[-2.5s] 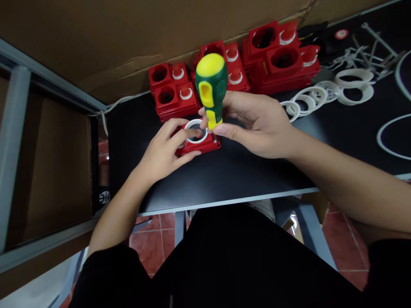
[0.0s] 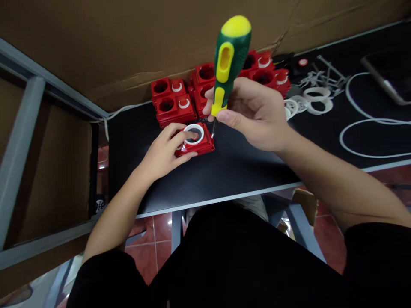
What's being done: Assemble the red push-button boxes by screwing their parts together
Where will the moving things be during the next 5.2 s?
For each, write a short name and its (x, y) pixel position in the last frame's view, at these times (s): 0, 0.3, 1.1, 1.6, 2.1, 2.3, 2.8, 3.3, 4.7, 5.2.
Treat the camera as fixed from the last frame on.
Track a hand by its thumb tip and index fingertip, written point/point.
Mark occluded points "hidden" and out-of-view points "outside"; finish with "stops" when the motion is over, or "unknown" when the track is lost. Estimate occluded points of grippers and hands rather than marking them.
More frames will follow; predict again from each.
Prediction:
green and yellow screwdriver: (227, 73) (298, 22) (361, 41) outside (238, 73) (217, 114) (225, 103) (249, 84) (248, 102) (249, 100)
red push-button box with white ring: (195, 141) (194, 141) (193, 141) (194, 141) (193, 143) (197, 143) (196, 146) (207, 153) stops
left hand: (195, 154)/(195, 138) (192, 152)/(195, 138) (191, 150)/(194, 137) (188, 154)/(194, 137) (174, 146)/(183, 128) (179, 152)/(182, 119) (193, 165)/(187, 120) (198, 166)/(195, 133) (201, 168)/(193, 140) (200, 167)/(193, 140)
right hand: (212, 127)/(208, 112) (258, 89)/(252, 59) (312, 77)/(326, 62) (355, 54)/(362, 42) (236, 104)/(233, 103) (219, 127)/(220, 136) (223, 120)/(218, 126) (234, 110)/(229, 114) (229, 127)/(228, 124) (229, 128)/(221, 117)

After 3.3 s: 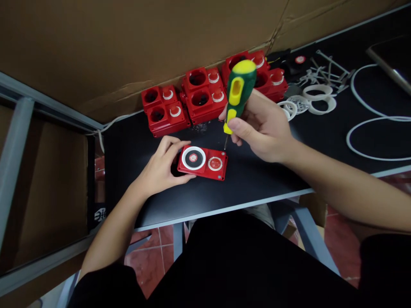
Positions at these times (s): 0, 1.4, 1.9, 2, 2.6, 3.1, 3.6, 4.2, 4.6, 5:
green and yellow screwdriver: (238, 96) (239, 113) (240, 111) (240, 113) (232, 121) (222, 117) (234, 113) (232, 113) (231, 111) (234, 102)
left hand: (195, 176)/(189, 142) (198, 178)/(188, 149) stops
right hand: (222, 126)/(221, 125) (219, 142)/(221, 134) (221, 141)/(213, 128) (217, 147)/(214, 131) (209, 159)/(221, 138) (217, 145)/(207, 131) (213, 155)/(214, 137) (212, 157)/(220, 131) (218, 148)/(214, 123) (212, 151)/(212, 129)

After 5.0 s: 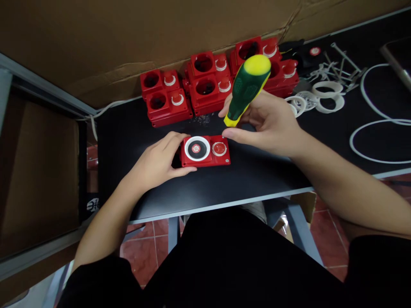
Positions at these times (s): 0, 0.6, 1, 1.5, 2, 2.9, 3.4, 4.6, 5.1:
green and yellow screwdriver: (245, 90) (244, 95) (241, 95) (250, 99) (248, 89) (253, 88) (251, 89) (245, 90) (259, 85)
right hand: (217, 143)/(218, 120) (219, 147)/(225, 114) (221, 136)/(214, 117) (215, 143)/(221, 124) (224, 129)/(218, 108) (217, 140)/(219, 114) (225, 131)/(212, 116) (218, 139)/(222, 109) (224, 134)/(214, 102)

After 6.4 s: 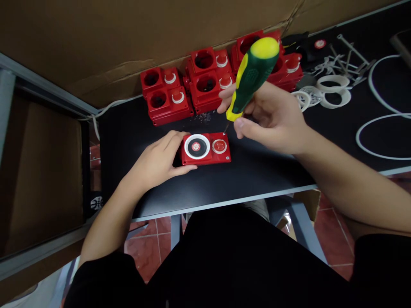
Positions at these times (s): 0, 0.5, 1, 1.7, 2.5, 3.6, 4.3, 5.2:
green and yellow screwdriver: (251, 80) (267, 82) (259, 78) (275, 89) (269, 85) (278, 83) (299, 82) (278, 76)
right hand: (227, 129)/(217, 102) (219, 139)/(221, 100) (225, 128)/(224, 97) (217, 136)/(221, 103) (228, 132)/(220, 114) (220, 134)/(229, 115) (240, 120)/(230, 92) (237, 111)/(236, 102)

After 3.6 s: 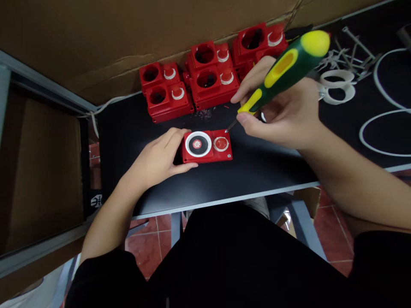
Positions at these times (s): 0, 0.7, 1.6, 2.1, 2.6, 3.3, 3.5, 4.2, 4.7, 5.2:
green and yellow screwdriver: (281, 76) (304, 74) (282, 68) (283, 67) (283, 68) (283, 67) (283, 67) (283, 66) (283, 69) (287, 68)
right hand: (221, 131)/(230, 110) (242, 115)/(232, 86) (239, 106)/(238, 96) (240, 105)/(238, 95) (239, 106)/(239, 98) (239, 104)/(236, 96) (240, 104)/(237, 95) (241, 102)/(235, 93) (244, 103)/(232, 102) (247, 102)/(233, 101)

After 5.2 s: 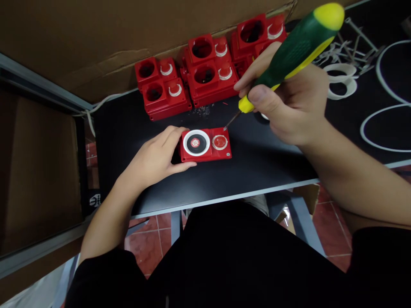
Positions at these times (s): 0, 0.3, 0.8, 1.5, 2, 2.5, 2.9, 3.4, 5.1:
green and yellow screwdriver: (288, 60) (282, 63) (249, 67) (272, 70) (269, 65) (275, 58) (276, 57) (280, 51) outside
right hand: (245, 97)/(231, 96) (243, 103)/(230, 99) (230, 131)/(226, 84) (223, 128)/(222, 98) (231, 124)/(229, 86) (232, 116)/(231, 83) (235, 111)/(234, 79) (236, 116)/(235, 78) outside

